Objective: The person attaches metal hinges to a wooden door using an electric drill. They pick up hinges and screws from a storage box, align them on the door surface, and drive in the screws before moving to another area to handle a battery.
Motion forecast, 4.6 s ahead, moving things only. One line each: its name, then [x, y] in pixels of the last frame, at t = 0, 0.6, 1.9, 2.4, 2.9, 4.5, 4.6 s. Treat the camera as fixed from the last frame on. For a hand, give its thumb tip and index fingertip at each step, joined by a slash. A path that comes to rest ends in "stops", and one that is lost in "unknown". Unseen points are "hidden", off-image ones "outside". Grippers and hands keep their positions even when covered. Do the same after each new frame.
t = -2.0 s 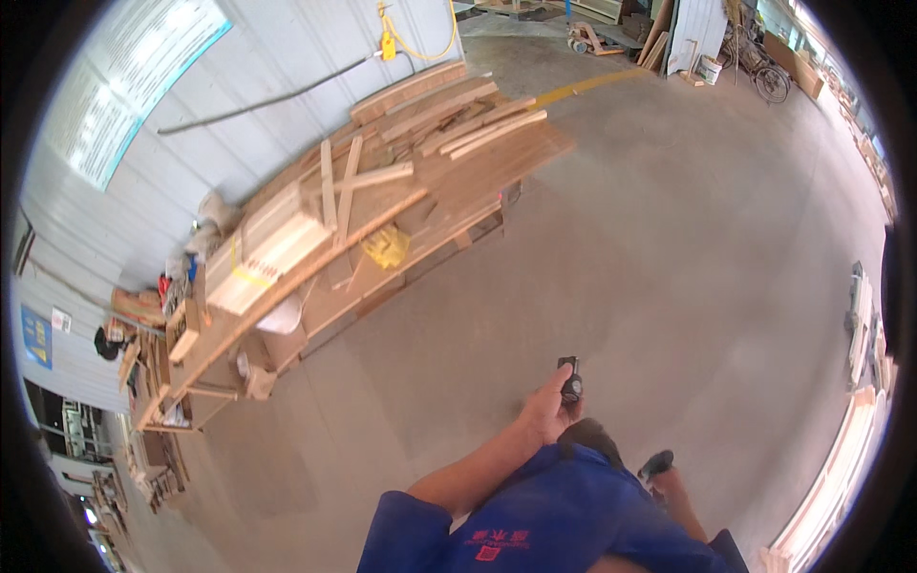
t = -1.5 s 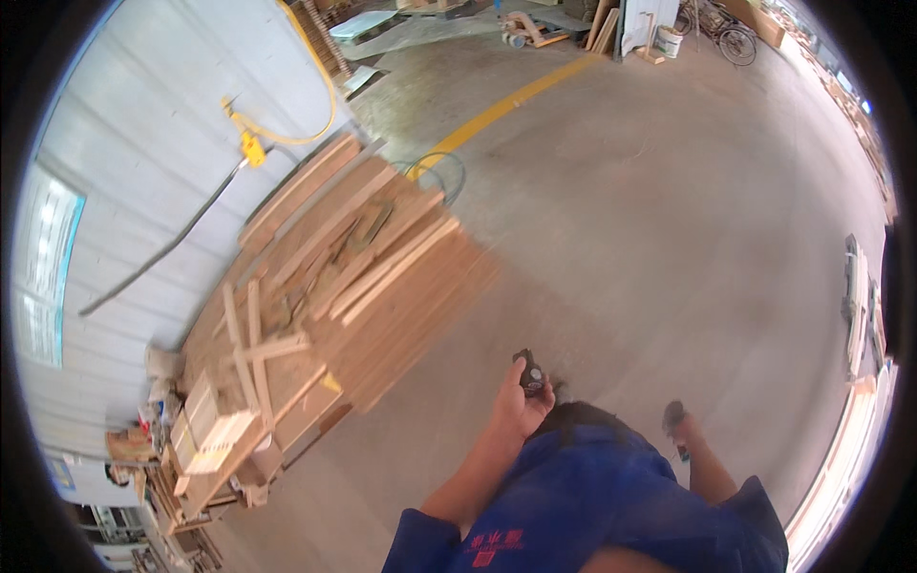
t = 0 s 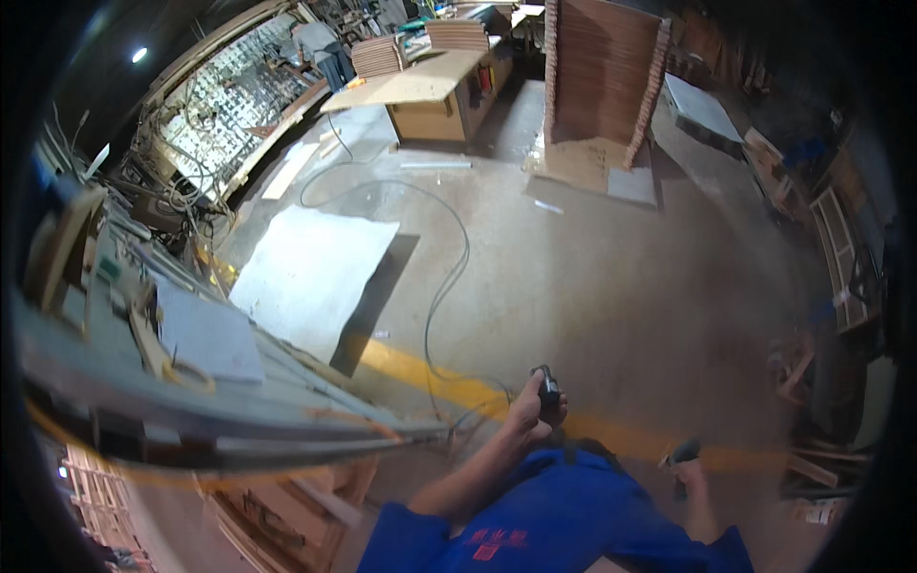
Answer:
teal cordless drill: [683, 454] [608, 271] [329, 112] [295, 114] [295, 103] [376, 47] [377, 45]
black drill battery: [547, 391] [451, 199] [290, 113] [256, 117] [258, 97] [344, 34] [344, 33]
left hand: [530, 373]/[547, 389] [433, 193]/[448, 194] [287, 112]/[291, 114] [256, 114]/[256, 119] [259, 94]/[259, 98] [344, 33]/[346, 35] [344, 32]/[346, 34]
right hand: [668, 463]/[669, 466] [608, 287]/[610, 289] [332, 111]/[332, 114] [295, 116]/[295, 116] [291, 105]/[293, 106] [371, 49]/[373, 49] [372, 47]/[374, 47]

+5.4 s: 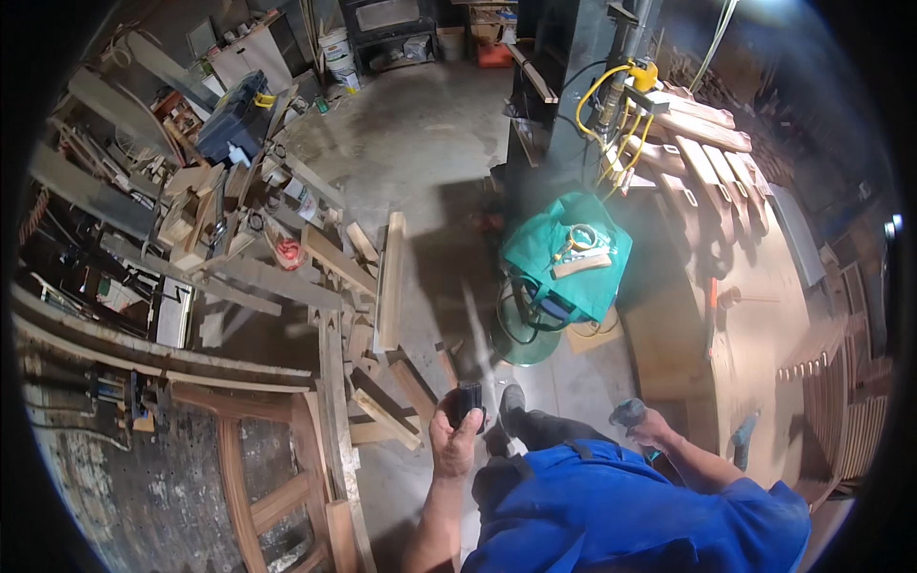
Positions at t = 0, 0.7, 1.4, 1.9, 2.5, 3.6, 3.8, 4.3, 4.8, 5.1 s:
teal cordless drill: [628, 414] [616, 399] [634, 361] [712, 274] [732, 176] [663, 208] [664, 203] [760, 241] [738, 285] [767, 199]
black drill battery: [466, 405] [469, 216] [532, 218] [607, 259] [604, 260] hidden hidden [666, 209] [668, 206] [656, 210]
left hand: [479, 412]/[471, 392] [476, 219]/[480, 215] [537, 221]/[539, 221] [611, 254]/[606, 251] [608, 255]/[599, 257] [644, 207]/[636, 212] [641, 197]/[638, 205] [665, 201]/[661, 204] [670, 199]/[662, 201] [659, 205]/[648, 205]
right hand: [632, 436]/[622, 419] [613, 415]/[615, 409] [629, 373]/[638, 354] [697, 302]/[710, 279] [727, 215]/[732, 188] [684, 226]/[679, 191] [688, 216]/[682, 183] [761, 264]/[765, 242] [734, 288]/[737, 288] [687, 102]/[686, 106]

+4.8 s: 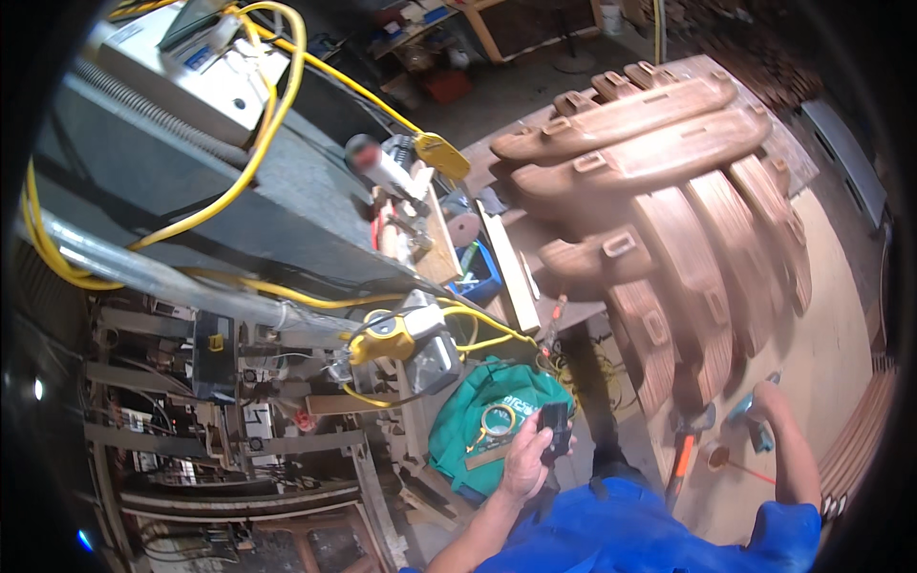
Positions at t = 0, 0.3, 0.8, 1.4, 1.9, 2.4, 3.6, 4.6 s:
black drill battery: [555, 430] [531, 441] hidden hidden hidden hidden [578, 310] hidden
dark gray battery charger: [398, 150] [398, 150] hidden hidden [364, 144] [348, 124] [520, 246] [615, 317]
black drill battery: [360, 146] [360, 146] [360, 146] [366, 138] [363, 114] [354, 87] [553, 181] hidden
left hand: [550, 429]/[558, 409] [527, 443]/[533, 422] [503, 486]/[504, 476] [516, 492]/[502, 485] [508, 485]/[504, 474] [504, 474]/[502, 462] [502, 297]/[578, 285] [596, 305]/[632, 295]
right hand: [745, 406]/[754, 399] [597, 203]/[603, 203] [378, 133]/[371, 120] [384, 140]/[378, 131] [365, 133]/[370, 116] [351, 108]/[352, 80] [579, 214]/[524, 161] [654, 344]/[648, 311]

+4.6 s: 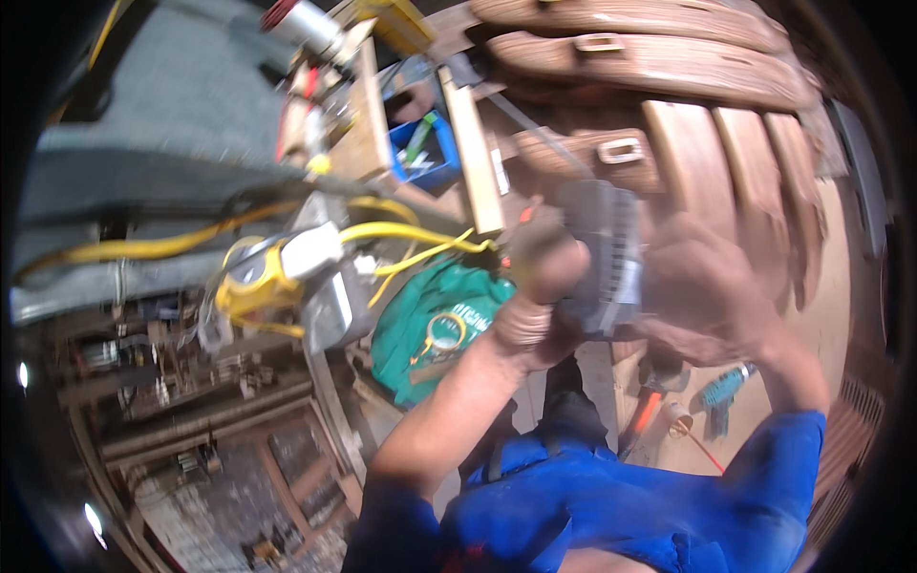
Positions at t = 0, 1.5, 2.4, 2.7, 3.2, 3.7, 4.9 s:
black drill battery: hidden [611, 241] [603, 239] [593, 267] [591, 262] [580, 225] outside
dark gray battery charger: [599, 258] [534, 250] [528, 233] [526, 235] [535, 234] [534, 217] outside
black drill battery: hidden [722, 204] [738, 216] [738, 216] [738, 216] [738, 216] hidden
left hand: [580, 254]/[630, 234] [459, 255]/[582, 206] [480, 239]/[548, 192] [497, 246]/[553, 199] [513, 231]/[561, 195] [480, 188]/[548, 173] [510, 411]/[533, 350]
right hand: [652, 323]/[656, 277] [696, 214]/[701, 178] [616, 257]/[613, 211] [600, 271]/[602, 254] [603, 213]/[598, 173] [583, 146]/[548, 139] outside

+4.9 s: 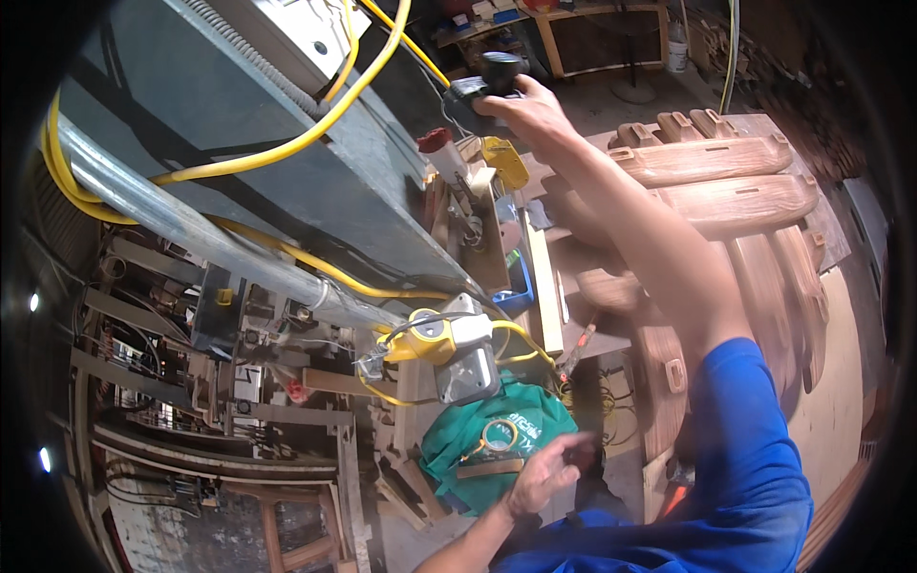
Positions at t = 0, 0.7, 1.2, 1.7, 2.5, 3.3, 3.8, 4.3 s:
black drill battery: [502, 70] [447, 94] [455, 87] [456, 111] hidden hidden hidden hidden
dark gray battery charger: [474, 92] [424, 113] [428, 125] [441, 125] hidden hidden hidden hidden
left hand: [572, 471]/[587, 435] [539, 501]/[538, 473] [528, 498]/[529, 470] [535, 499]/[536, 470] [518, 484]/[521, 460] [427, 451]/[434, 446] [398, 438]/[405, 433] [382, 365]/[399, 349]
right hand: [477, 107]/[493, 90] [420, 85]/[437, 91] [427, 102]/[443, 106] [442, 130]/[465, 125] [528, 166]/[523, 160] [494, 401]/[497, 395] [456, 369]/[464, 367] [412, 393]/[419, 385]

